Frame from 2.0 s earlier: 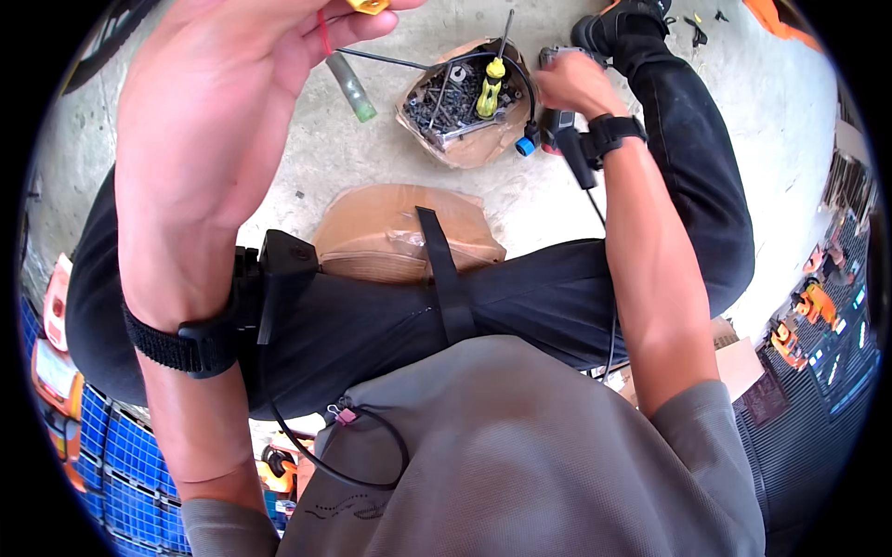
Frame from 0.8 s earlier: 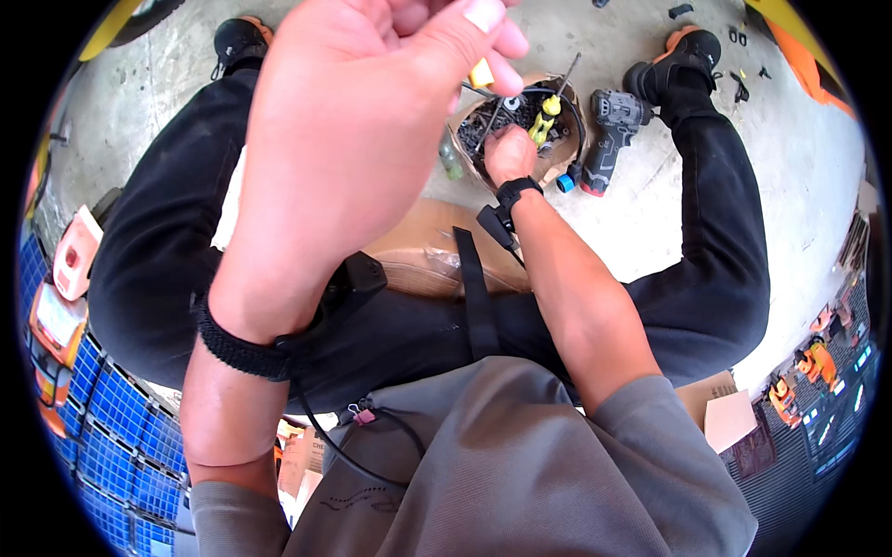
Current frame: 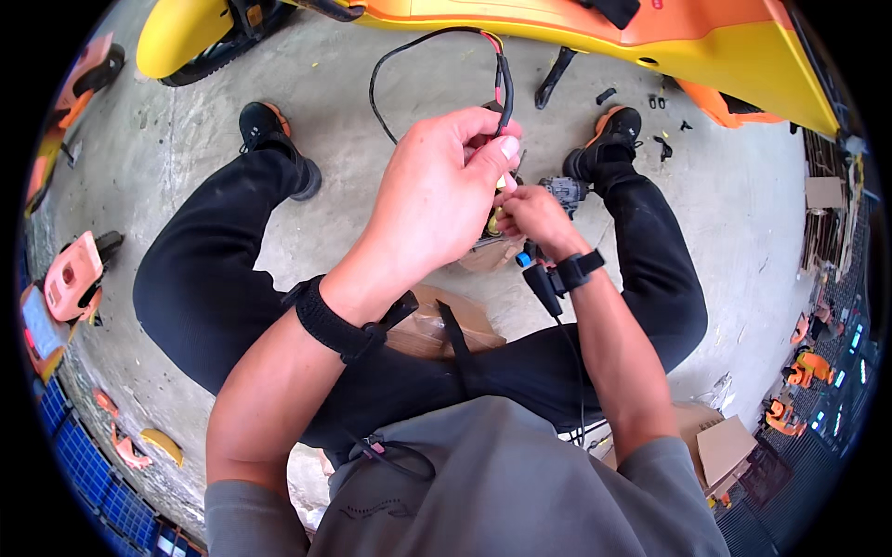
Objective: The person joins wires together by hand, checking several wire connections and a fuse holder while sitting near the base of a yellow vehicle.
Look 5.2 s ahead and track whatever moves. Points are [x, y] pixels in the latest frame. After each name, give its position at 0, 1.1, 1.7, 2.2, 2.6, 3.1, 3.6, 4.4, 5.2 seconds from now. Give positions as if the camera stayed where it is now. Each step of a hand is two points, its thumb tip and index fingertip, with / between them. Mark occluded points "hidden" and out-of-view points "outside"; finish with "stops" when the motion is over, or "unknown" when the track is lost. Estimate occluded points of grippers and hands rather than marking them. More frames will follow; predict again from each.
black wiring harness with red and yellow wires, fuse holder and connectors: [502, 84] [538, 79] [548, 89] [549, 85] [544, 81] [544, 83] [524, 79] [524, 92] [550, 113]
thin metal cutter blade: hidden [540, 138] [538, 135] [546, 121] [545, 115] [542, 111] [535, 112] [523, 114] [581, 123]
left hand: [512, 141]/[518, 137] [515, 122]/[519, 111] [518, 129]/[519, 115] [529, 128]/[525, 118] [527, 124]/[521, 116] [529, 120]/[515, 134] [506, 135]/[495, 145] [505, 127]/[492, 136] [515, 155]/[510, 149]
right hand: [506, 212]/[497, 209] [545, 163]/[533, 162] [544, 158]/[539, 172] [547, 145]/[548, 149] [551, 137]/[557, 142] [544, 122]/[562, 148] [618, 88]/[619, 120] [528, 127]/[551, 153] [568, 117]/[540, 137]

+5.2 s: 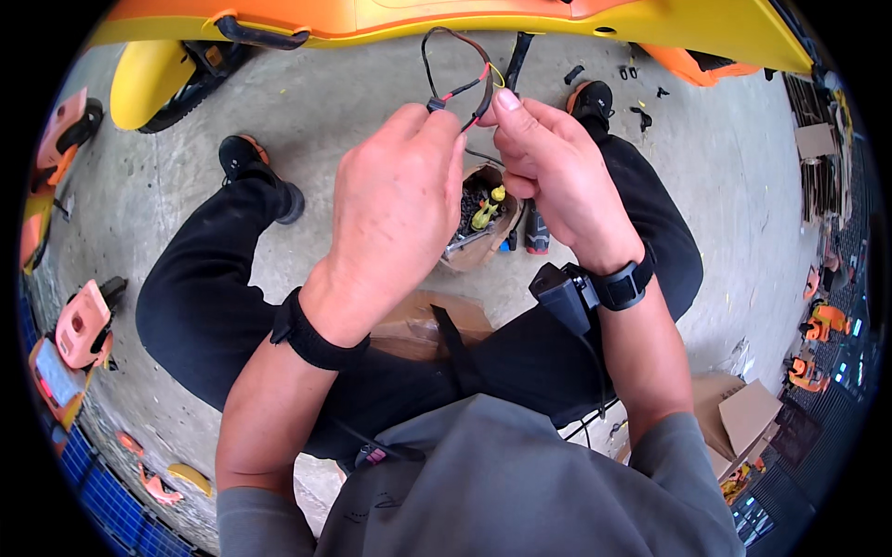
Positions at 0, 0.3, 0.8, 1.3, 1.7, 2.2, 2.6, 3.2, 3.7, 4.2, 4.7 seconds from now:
black wiring harness with red and yellow wires, fuse holder and connectors: [485, 97] [511, 96] [505, 97] [495, 83] [486, 92] [490, 98] [492, 90] [475, 94] [482, 96] [476, 110] [479, 93]
thin metal cutter blade: [520, 101] [543, 101] [529, 98] [522, 93] [470, 127] [474, 126] [476, 119] [472, 118] [468, 117] [498, 144] [524, 169]
left hand: [456, 145]/[450, 141] [477, 158]/[471, 155] [488, 157]/[502, 153] [451, 126]/[455, 117] [445, 134]/[454, 120] [446, 139]/[456, 121] [450, 135]/[461, 124] [437, 128]/[441, 130] [448, 130]/[451, 135] [443, 141]/[447, 137] [446, 128]/[454, 139]
right hand: [504, 98]/[483, 123] [518, 95]/[498, 119] [514, 103]/[485, 122] [523, 107]/[490, 130] [476, 148]/[469, 170] [476, 137]/[467, 169] [486, 126]/[477, 156] [511, 105]/[496, 138] [475, 126]/[468, 149] [480, 125]/[473, 155] [516, 106]/[496, 128]

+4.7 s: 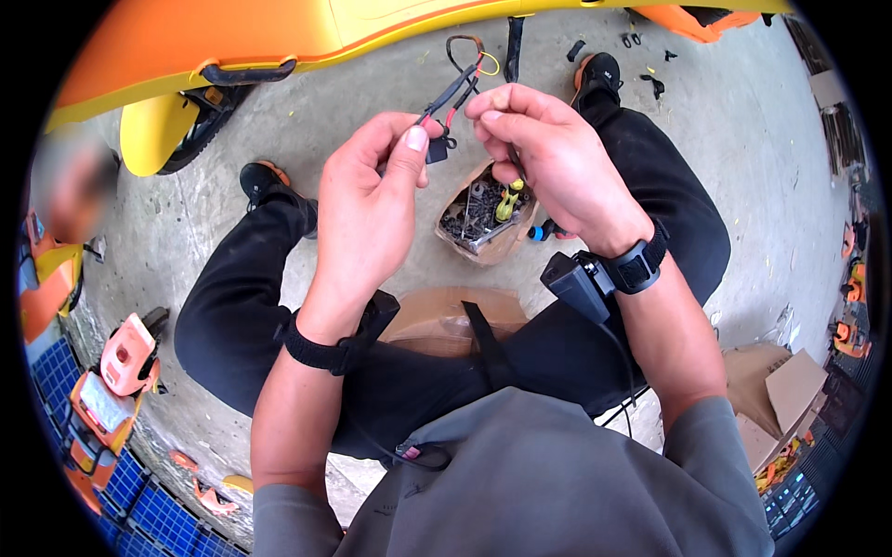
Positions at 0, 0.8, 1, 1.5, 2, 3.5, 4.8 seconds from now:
black wiring harness with red and yellow wires, fuse holder and connectors: [453, 91] [473, 136] [477, 136] [478, 141] [458, 129] [440, 145] [426, 161]
left hand: [425, 131]/[439, 140] [460, 162]/[453, 168] [460, 161]/[453, 169] [463, 150]/[467, 167] [450, 142]/[457, 155] [449, 149]/[442, 140] [433, 179]/[418, 121]
right hand: [493, 96]/[479, 121] [473, 114]/[475, 144] [482, 112]/[477, 139] [491, 106]/[468, 129] [454, 136]/[480, 143] [460, 190]/[487, 205] [489, 192]/[523, 233]

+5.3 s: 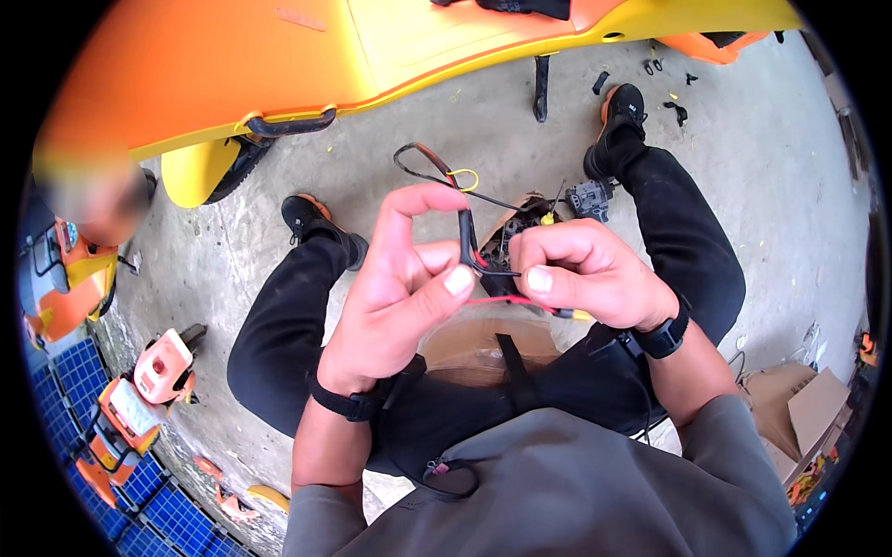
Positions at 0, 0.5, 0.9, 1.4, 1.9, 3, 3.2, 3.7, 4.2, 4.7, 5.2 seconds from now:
black wiring harness with red and yellow wires, fuse holder and connectors: [466, 234] [482, 227] [468, 231] [481, 253] [468, 273] [476, 236] [474, 236] [486, 258] [491, 339] [494, 362] [490, 374]
left hand: [468, 271]/[453, 194] [476, 231]/[481, 204] [492, 245]/[499, 281] [486, 282]/[479, 336] [467, 306]/[472, 358] [469, 234]/[483, 256] [475, 245]/[478, 266] [489, 286]/[473, 296] [484, 374]/[471, 367] [469, 391]/[459, 383] [456, 401]/[452, 395]
right hand: [532, 269]/[541, 290] [505, 260]/[514, 251] [501, 280]/[513, 271] [516, 308]/[523, 321] [551, 280]/[550, 306] [531, 262]/[529, 281] [531, 277]/[526, 279] [499, 298]/[513, 296] [536, 355]/[539, 352] [555, 358]/[554, 357] [562, 366]/[558, 361]

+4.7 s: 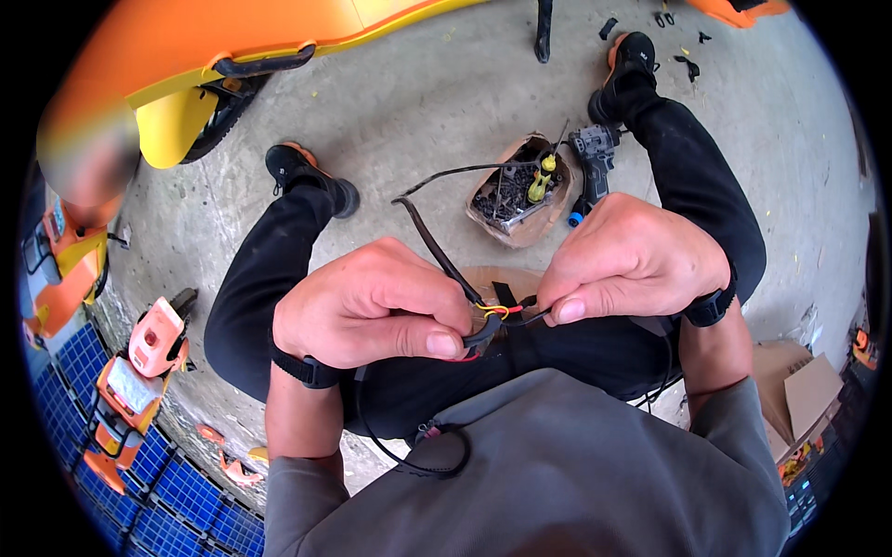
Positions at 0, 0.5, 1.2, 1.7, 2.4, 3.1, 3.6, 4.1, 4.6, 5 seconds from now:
black wiring harness with red and yellow wires, fuse holder and connectors: [491, 317] [485, 332] [485, 190] [477, 177] stops
left hand: [459, 353]/[448, 343] [444, 366]/[440, 356] [461, 214]/[456, 216] [465, 201]/[469, 206] [473, 191]/[467, 187] [475, 191]/[471, 182] [466, 177]/[472, 180] [477, 189]/[479, 195] [469, 183]/[473, 184] [472, 170]/[479, 181]
right hand: [564, 315]/[562, 313] [572, 325]/[567, 318] [545, 223]/[538, 213] [527, 190]/[526, 170] [489, 212]/[496, 217] [501, 211]/[496, 219] [489, 215]/[499, 213] [496, 197]/[502, 200] [490, 199]/[495, 202] [499, 194]/[506, 194]

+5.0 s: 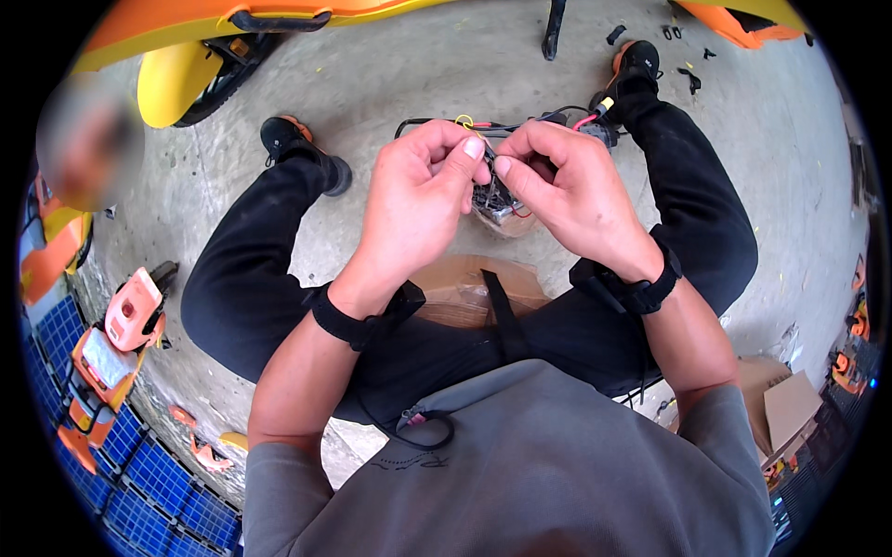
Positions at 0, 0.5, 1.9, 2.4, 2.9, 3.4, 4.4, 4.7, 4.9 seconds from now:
black wiring harness with red and yellow wires, fuse holder and connectors: [486, 148] [491, 154] [484, 149] [469, 149] [496, 144] [517, 139] [527, 148] [527, 135] [525, 137]
left hand: [482, 141]/[487, 153] [479, 142]/[495, 161] [456, 120]/[478, 139] [453, 118]/[466, 133] [484, 137]/[482, 138] [498, 172]/[504, 159] [489, 158]/[505, 174] [496, 157]/[502, 159] [496, 150]/[500, 149]
right hand: [507, 168]/[513, 169] [503, 149]/[501, 147] [524, 185]/[534, 178] [512, 203]/[521, 198] [518, 153]/[512, 197] [544, 142]/[537, 170] [532, 162]/[521, 154] [537, 152]/[524, 158] [528, 154]/[522, 154]

